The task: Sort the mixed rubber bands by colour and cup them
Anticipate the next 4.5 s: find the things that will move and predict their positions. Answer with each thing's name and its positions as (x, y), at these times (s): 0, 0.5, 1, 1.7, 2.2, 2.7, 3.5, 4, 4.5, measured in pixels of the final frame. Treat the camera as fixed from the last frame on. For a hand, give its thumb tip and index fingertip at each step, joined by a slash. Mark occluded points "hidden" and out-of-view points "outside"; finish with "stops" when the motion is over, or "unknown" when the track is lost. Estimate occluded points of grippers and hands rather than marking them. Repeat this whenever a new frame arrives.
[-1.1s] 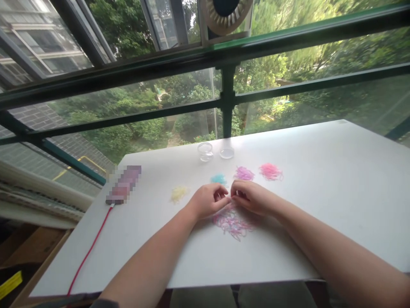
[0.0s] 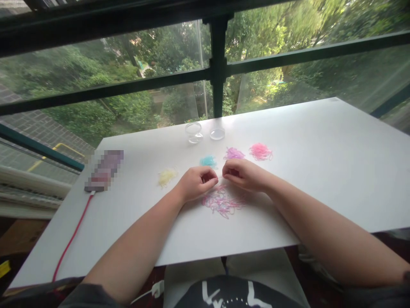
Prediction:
pink rubber band: (223, 176) (262, 149) hidden hidden hidden hidden hidden hidden hidden
left hand: (216, 181)/(216, 183) (214, 180)/(214, 183) (214, 180)/(214, 180) (217, 183)/(220, 184) (221, 190)/(223, 187) (221, 191)/(222, 183) (218, 181)/(218, 185) stops
right hand: (227, 177)/(226, 179) (267, 148)/(264, 150) (266, 144)/(260, 143) (230, 184)/(227, 186) (228, 182)/(228, 183) (228, 181)/(227, 184) (225, 186)/(226, 183) (229, 180)/(228, 183) (228, 181)/(228, 184)

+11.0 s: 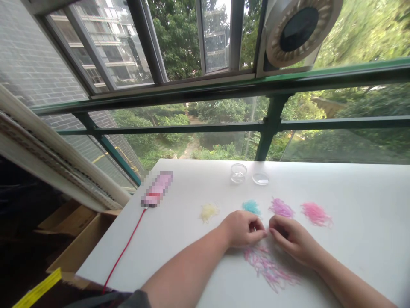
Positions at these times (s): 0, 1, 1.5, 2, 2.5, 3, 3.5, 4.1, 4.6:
pink rubber band: (268, 231) (319, 212) hidden hidden hidden hidden hidden hidden hidden
left hand: (266, 237)/(263, 235) (260, 231)/(258, 228) (260, 228)/(259, 225) (260, 229)/(261, 226) (263, 232)/(261, 231) (267, 240)/(270, 238) (270, 240)/(269, 238) (268, 239)/(267, 239) (267, 240)/(267, 240)
right hand: (271, 231)/(275, 236) (322, 213)/(320, 215) (331, 211)/(322, 210) (287, 244)/(276, 241) (284, 258)/(277, 261) (282, 238)/(282, 241) (278, 237)/(278, 240) (275, 238)/(277, 242) (274, 237)/(276, 244)

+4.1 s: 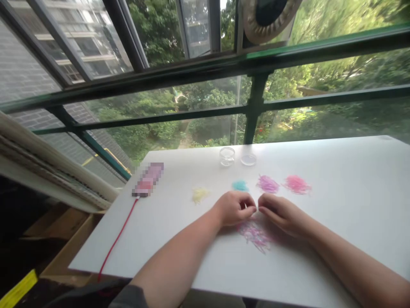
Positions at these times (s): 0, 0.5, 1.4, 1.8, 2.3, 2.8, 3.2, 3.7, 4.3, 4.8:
blue rubber band: (258, 209) (258, 210) (258, 211) (258, 211) (258, 210) (258, 211) (257, 210) (255, 204) (254, 206) (251, 202)
left hand: (255, 211)/(255, 211) (254, 212)/(255, 212) (255, 212)/(256, 211) (256, 212)/(256, 212) (256, 213)/(256, 212) (256, 215)/(256, 213) (253, 211)/(254, 211) (252, 205)/(248, 205) (252, 209)/(251, 210) (249, 200)/(242, 200)

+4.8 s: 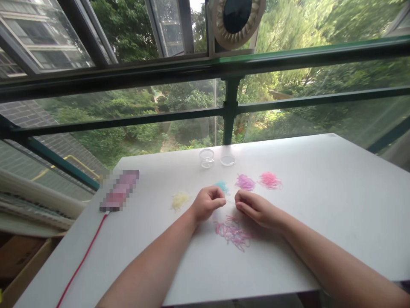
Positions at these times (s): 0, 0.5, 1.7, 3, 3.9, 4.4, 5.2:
blue rubber band: (230, 203) (229, 198) (232, 206) (217, 192) hidden hidden hidden
left hand: (227, 201)/(222, 202) (230, 201)/(226, 201) (231, 208)/(227, 206) (215, 193)/(217, 193) (226, 214)/(234, 218) (230, 215)/(232, 211) (230, 211)/(229, 213)
right hand: (238, 206)/(242, 208) (231, 202)/(232, 200) (238, 206)/(238, 208) (243, 206)/(244, 207) (242, 212)/(238, 214) (242, 212)/(240, 215) (241, 207)/(241, 210)

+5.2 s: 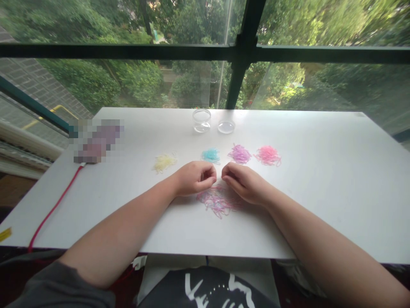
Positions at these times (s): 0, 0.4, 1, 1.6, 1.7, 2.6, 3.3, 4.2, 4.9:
pale pink rubber band: hidden hidden (217, 187) (219, 183) (218, 181) (219, 182) (220, 177) stops
left hand: (213, 181)/(213, 183) (211, 180)/(209, 182) (212, 180)/(209, 182) (214, 185)/(215, 184) (214, 186)/(216, 184) (216, 184)/(217, 184) (216, 179)/(217, 180) (218, 178)/(218, 179) (217, 177)/(218, 176)
right hand: (227, 179)/(226, 181) (220, 189)/(220, 190) (224, 189)/(220, 190) (226, 184)/(225, 185) (225, 183)/(223, 184) (223, 183)/(222, 183) (229, 180)/(224, 176) (225, 180)/(224, 183) (225, 179)/(224, 183)

